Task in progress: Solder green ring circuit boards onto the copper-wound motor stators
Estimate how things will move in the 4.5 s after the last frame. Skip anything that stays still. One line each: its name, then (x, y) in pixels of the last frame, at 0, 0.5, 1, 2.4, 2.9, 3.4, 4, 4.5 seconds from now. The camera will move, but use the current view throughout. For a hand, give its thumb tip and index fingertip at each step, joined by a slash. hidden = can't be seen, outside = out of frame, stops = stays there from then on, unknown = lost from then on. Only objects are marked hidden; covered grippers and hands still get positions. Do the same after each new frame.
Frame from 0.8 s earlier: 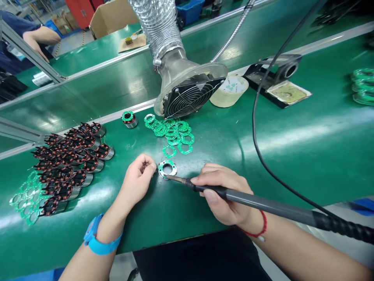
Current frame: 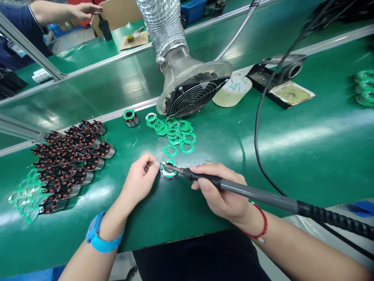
soldering iron: (237, 188) (236, 188) (217, 187) (181, 170) (181, 169) (244, 159) (239, 109) (257, 104)
stator with green ring board: (169, 169) (169, 169) (169, 169) (161, 153) (156, 152) (131, 130) (121, 113) (101, 107)
stator with green ring board: (131, 118) (131, 118) (131, 118) (131, 118) (131, 118) (126, 118) (113, 104) (96, 100)
left hand: (158, 163)/(156, 169) (156, 164)/(155, 171) (155, 165)/(156, 172) (163, 173)/(158, 158) (165, 171)/(164, 152) (141, 138)/(138, 123) (135, 107)/(131, 100) (148, 116)/(148, 105)
right hand: (195, 178)/(190, 173) (196, 179)/(190, 172) (191, 173)/(184, 156) (170, 169)/(165, 153) (170, 167)/(168, 152) (224, 146)/(229, 128) (231, 102)/(225, 96) (249, 93)/(240, 84)

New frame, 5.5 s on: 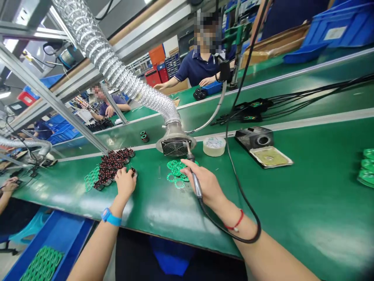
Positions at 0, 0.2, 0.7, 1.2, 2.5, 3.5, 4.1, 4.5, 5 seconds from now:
soldering iron: (195, 180) (189, 182) (180, 191) (163, 196) (172, 194) (166, 200) (192, 207) stops
copper-wound motor stator: (131, 173) (139, 186) (152, 187) (155, 187) (154, 186) (156, 193) (158, 189) stops
left hand: (135, 176)/(134, 174) (143, 188)/(142, 187) (136, 183)/(137, 180) (154, 195)/(159, 182) (156, 194)/(158, 181) (157, 199)/(158, 187) (160, 195)/(160, 184) stops
right hand: (186, 170)/(180, 163) (184, 178)/(177, 174) (179, 191)/(170, 185) (158, 200)/(156, 186) (170, 190)/(164, 180) (165, 195)/(162, 185) (180, 198)/(181, 197) (180, 199)/(179, 197) (182, 202)/(179, 198)

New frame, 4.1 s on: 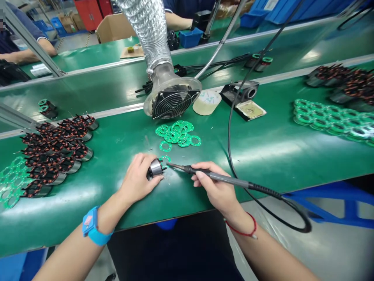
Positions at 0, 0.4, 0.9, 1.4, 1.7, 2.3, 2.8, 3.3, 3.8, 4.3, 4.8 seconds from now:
soldering iron: (216, 176) (215, 174) (217, 177) (214, 178) (215, 180) (211, 181) (198, 172) (196, 169) (179, 177) (180, 166) (165, 165)
green ring circuit board: (164, 160) (164, 160) (164, 160) (164, 160) (164, 160) (164, 160) (170, 158) (169, 166) (173, 169) (172, 161) (159, 157)
left hand: (160, 174)/(158, 160) (160, 174)/(158, 159) (160, 174)/(158, 159) (160, 172)/(158, 158) (160, 172)/(157, 159) (159, 172)/(157, 158) (161, 176)/(154, 157) (163, 179)/(162, 163) (159, 172)/(159, 167) (147, 172)/(156, 155) (153, 168)/(156, 154)
right hand: (196, 170)/(192, 167) (196, 171)/(190, 169) (198, 174)/(191, 171) (195, 175)/(189, 172) (196, 176)/(191, 171) (192, 171)/(188, 161) (177, 164)/(183, 152) (178, 161)/(180, 149) (166, 178)/(167, 160) (166, 168)/(167, 147) (155, 164)/(153, 150)

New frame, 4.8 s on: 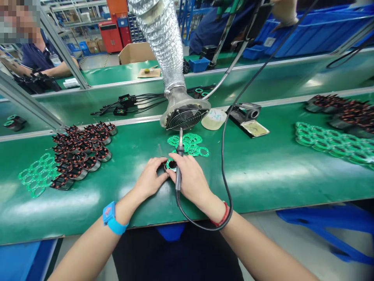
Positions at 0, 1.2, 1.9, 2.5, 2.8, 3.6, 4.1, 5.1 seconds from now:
soldering iron: (179, 170) (189, 178) (179, 173) (193, 177) (218, 172) (213, 172) (186, 168) (199, 176)
green ring circuit board: (171, 164) (170, 171) (169, 169) (172, 168) (173, 168) (173, 168) (174, 162) (170, 168)
left hand: (167, 173)/(169, 161) (173, 175)/(174, 160) (160, 170)/(160, 173) (168, 162)/(164, 166) (167, 162)/(164, 165) (166, 162)/(164, 165) (163, 172)/(163, 174) (161, 166)/(160, 169)
right hand: (170, 169)/(169, 156) (183, 175)/(179, 163) (170, 174)/(168, 159) (181, 169)/(176, 155) (194, 165)/(189, 160) (192, 165)/(189, 153) (177, 170)/(176, 152) (183, 170)/(181, 157)

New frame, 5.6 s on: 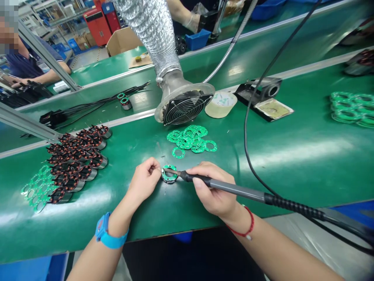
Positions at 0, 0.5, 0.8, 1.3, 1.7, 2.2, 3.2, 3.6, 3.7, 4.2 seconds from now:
soldering iron: (222, 185) (186, 181) (185, 174) (182, 190) (186, 192) (227, 183) (199, 177) (191, 179) (190, 183) (187, 184)
left hand: (159, 170)/(158, 173) (157, 170)/(157, 174) (163, 174)/(162, 174) (166, 170)/(161, 173) (166, 171)/(162, 174) (161, 169)/(160, 174) (160, 169)/(160, 175) (173, 184)/(171, 164) stops
right hand: (192, 177)/(187, 175) (177, 176)/(166, 160) (174, 176)/(169, 156) (172, 187)/(162, 168) (177, 181)/(164, 170) (197, 174)/(191, 168) (182, 170)/(180, 154) (178, 175)/(180, 157) (178, 175)/(179, 160) (173, 181)/(172, 163)

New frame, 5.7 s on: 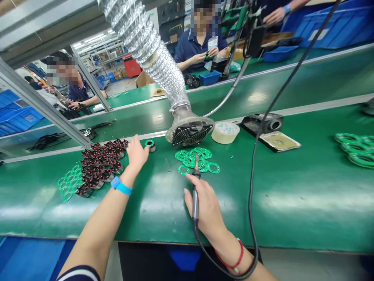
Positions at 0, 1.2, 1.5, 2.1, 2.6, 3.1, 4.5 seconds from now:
soldering iron: (195, 197) (188, 180) (186, 184) (220, 191) (221, 188) (221, 192) (194, 193)
copper-wound motor stator: hidden (168, 173) (166, 176) (168, 177) (170, 176) (170, 176) (175, 188)
green ring circuit board: (183, 169) (182, 178) (180, 179) (185, 177) (185, 177) (185, 177) (186, 189)
left hand: (146, 147)/(137, 137) (165, 179)/(162, 163) (168, 184)/(167, 170) (170, 184)/(173, 169) (170, 181)/(176, 168) (170, 181)/(177, 167) (167, 189)/(173, 183)
right hand: (188, 189)/(186, 175) (182, 183)/(178, 169) (186, 184)/(176, 171) (200, 179)/(197, 177) (200, 180)/(196, 183) (199, 181)/(196, 180) (183, 196)/(180, 178)

